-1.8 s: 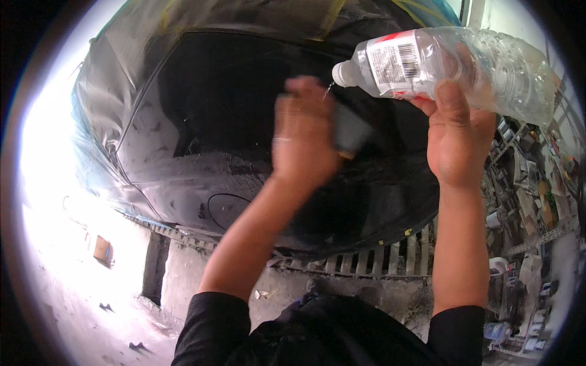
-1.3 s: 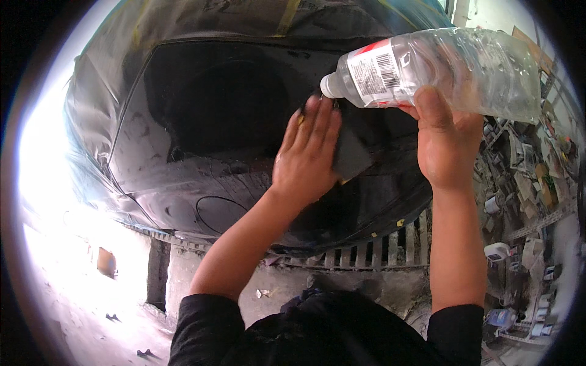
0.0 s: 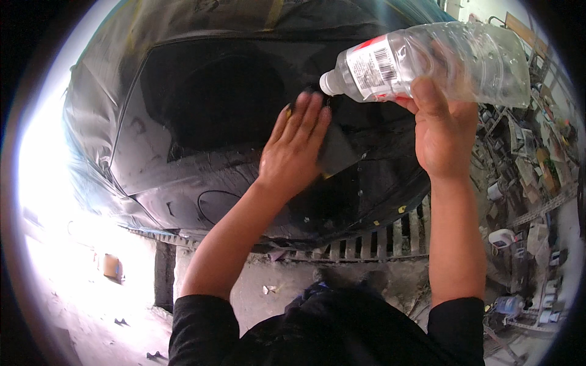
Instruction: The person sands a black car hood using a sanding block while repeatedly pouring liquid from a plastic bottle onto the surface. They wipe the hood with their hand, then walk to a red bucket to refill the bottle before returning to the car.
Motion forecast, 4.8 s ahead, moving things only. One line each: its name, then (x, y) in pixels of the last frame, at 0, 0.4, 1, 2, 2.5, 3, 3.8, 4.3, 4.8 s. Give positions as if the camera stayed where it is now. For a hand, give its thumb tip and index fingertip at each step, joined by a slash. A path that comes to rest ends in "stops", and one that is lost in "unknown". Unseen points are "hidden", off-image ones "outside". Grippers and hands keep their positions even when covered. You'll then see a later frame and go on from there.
clear plastic water bottle: (428, 64) (453, 67) (481, 102) (509, 56) (524, 72) outside outside outside outside
sanding block with dark sandpaper: (330, 146) (375, 136) (449, 127) (486, 93) (502, 110) (393, 40) (223, 15) (195, 47) (314, 70)
left hand: (319, 155)/(325, 111) (377, 141)/(384, 104) (462, 139)/(459, 132) (364, 119)/(363, 73) (434, 133)/(437, 99) (261, 113)/(253, 66) (182, 105)/(148, 93) (296, 114)/(259, 78) (214, 148)/(177, 134)
right hand: (422, 79)/(430, 43) (476, 78)/(457, 45) (503, 116)/(481, 93) (520, 59)/(523, 50) (529, 70)/(533, 65) outside unknown

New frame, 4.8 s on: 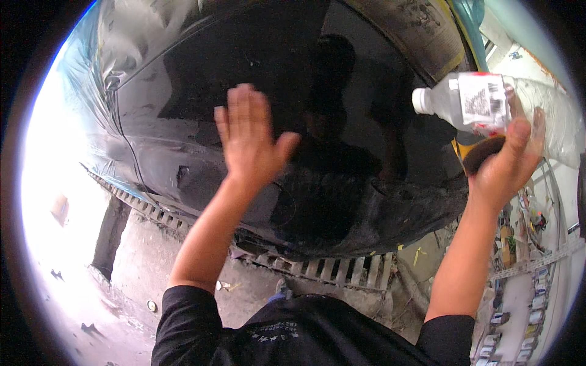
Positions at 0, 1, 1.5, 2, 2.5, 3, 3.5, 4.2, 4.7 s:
clear plastic water bottle: (504, 110) (434, 305) (419, 299) (407, 294) (403, 302) (404, 299) (406, 303) (409, 295) (413, 300)
sanding block with dark sandpaper: (478, 154) (430, 316) (424, 307) (410, 302) (409, 309) (407, 307) (413, 308) (414, 301) (419, 305)
left hand: (291, 132)/(256, 92) (368, 104)/(319, 60) (415, 143)/(386, 99) (375, 112)/(331, 73) (412, 134)/(387, 89) (432, 190)/(429, 145) (340, 71)/(272, 52) (425, 186)/(418, 141) (345, 149)/(299, 126)
right hand: (522, 119)/(521, 100) (446, 309)/(436, 308) (432, 301)/(422, 299) (419, 295)/(406, 299) (417, 302)/(405, 308) (416, 298)/(402, 301) (419, 301)/(410, 299) (423, 293)/(410, 297) (421, 301)/(417, 296)

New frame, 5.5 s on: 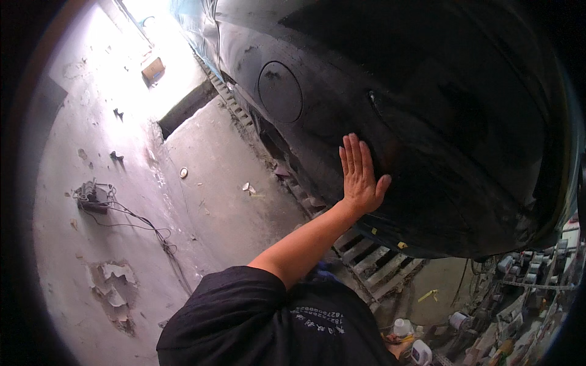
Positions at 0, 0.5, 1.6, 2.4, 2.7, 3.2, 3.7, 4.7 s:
clear plastic water bottle: (402, 330) (409, 348) (527, 131) (495, 116) (487, 111) (461, 154) (452, 138) (243, 3)
sanding block with dark sandpaper: (399, 340) (401, 358) (457, 216) (458, 202) (464, 204) (431, 229) (424, 218) (253, 49)
left hand: (387, 176)/(361, 141) (335, 126)/(305, 107) (442, 209)/(435, 174) (443, 193)/(434, 157) (347, 120)/(311, 111) (336, 148)/(314, 149) (327, 163)/(311, 163) (265, 85)/(252, 88)
right hand: (414, 336)/(401, 330) (414, 349)/(404, 347) (477, 181)/(557, 82) (470, 164)/(510, 60) (463, 169)/(514, 64) (431, 203)/(497, 92) (416, 193)/(495, 73) (221, 24)/outside

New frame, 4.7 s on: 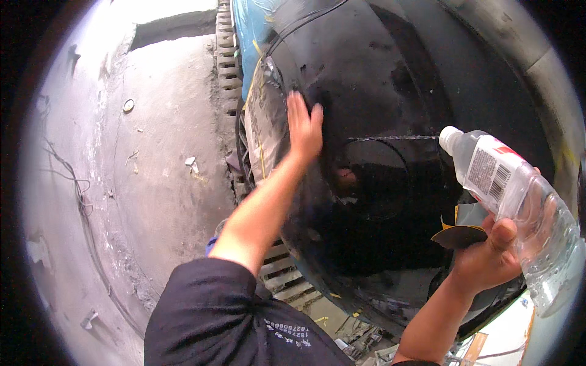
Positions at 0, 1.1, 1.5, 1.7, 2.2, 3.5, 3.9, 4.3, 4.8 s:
clear plastic water bottle: (520, 197) (557, 190) (560, 222) (556, 228) (539, 266) (544, 320) (548, 319) (533, 332) outside
sanding block with dark sandpaper: (460, 233) (506, 230) (514, 259) (507, 262) (489, 297) (509, 332) (515, 329) (496, 342) outside
left hand: (319, 112)/(297, 95) (439, 212)/(440, 157) (439, 202)/(436, 146) (408, 285)/(432, 260) (378, 242)/(387, 203) (479, 120)/(462, 66) (495, 262)/(525, 227) (446, 122)/(435, 72) (382, 294)/(407, 273)
right hand: (508, 228)/(548, 195) (558, 214)/(573, 194) (562, 249)/(568, 215) (555, 254)/(561, 222) (532, 295)/(545, 258) (543, 337)/(550, 317) unknown

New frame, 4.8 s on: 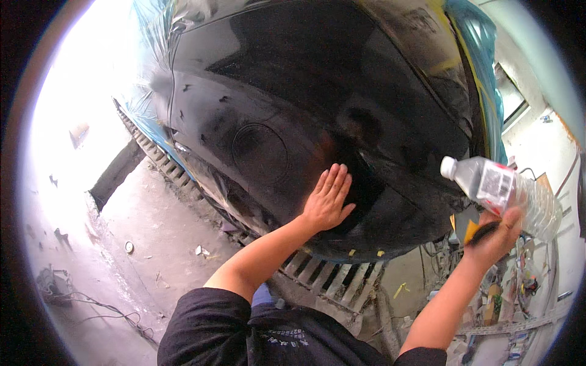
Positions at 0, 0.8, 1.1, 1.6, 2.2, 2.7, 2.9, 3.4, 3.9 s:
clear plastic water bottle: (505, 190) (353, 334) (340, 332) (351, 350) (340, 321) (331, 305) (361, 303) (408, 300) (403, 321)
sanding block with dark sandpaper: (480, 231) (354, 345) (344, 343) (339, 361) outside outside outside outside outside
left hand: (353, 206)/(348, 174) (312, 310)/(321, 296) (316, 341)/(331, 319) (341, 355)/(348, 344) (337, 321)/(339, 311) (335, 303)/(334, 293) (362, 303)/(362, 294) (405, 300)/(405, 294) (407, 318)/(405, 311)
right hand: (520, 213)/(512, 190) (370, 337)/(356, 339) (362, 331)/(346, 333) (365, 351)/(352, 351) outside outside outside outside outside

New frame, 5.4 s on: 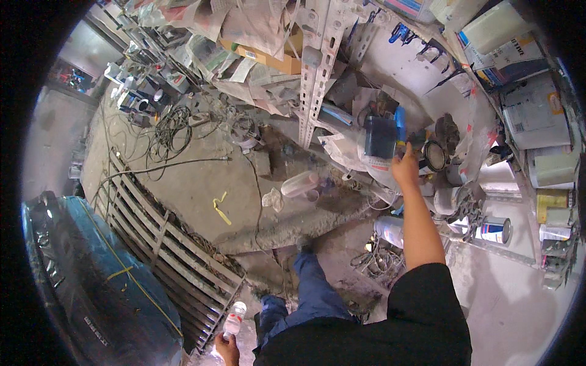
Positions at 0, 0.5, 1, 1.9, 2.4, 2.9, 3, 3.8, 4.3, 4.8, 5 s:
clear plastic water bottle: (233, 320) (235, 317) (238, 325) (223, 359) outside outside outside outside outside outside outside
sanding block with dark sandpaper: (392, 146) (388, 131) (388, 132) hidden hidden hidden hidden hidden hidden hidden hidden
left hand: (232, 337)/(223, 334) (234, 335)/(226, 333) (239, 334)/(232, 335) (229, 362)/(231, 364) outside outside outside outside outside outside outside
right hand: (397, 157)/(409, 142) (383, 152)/(391, 141) (343, 240)/(344, 225) (278, 249)/(278, 246) (236, 279)/(233, 272) (207, 289)/(206, 283) (203, 298)/(201, 292) outside outside outside outside

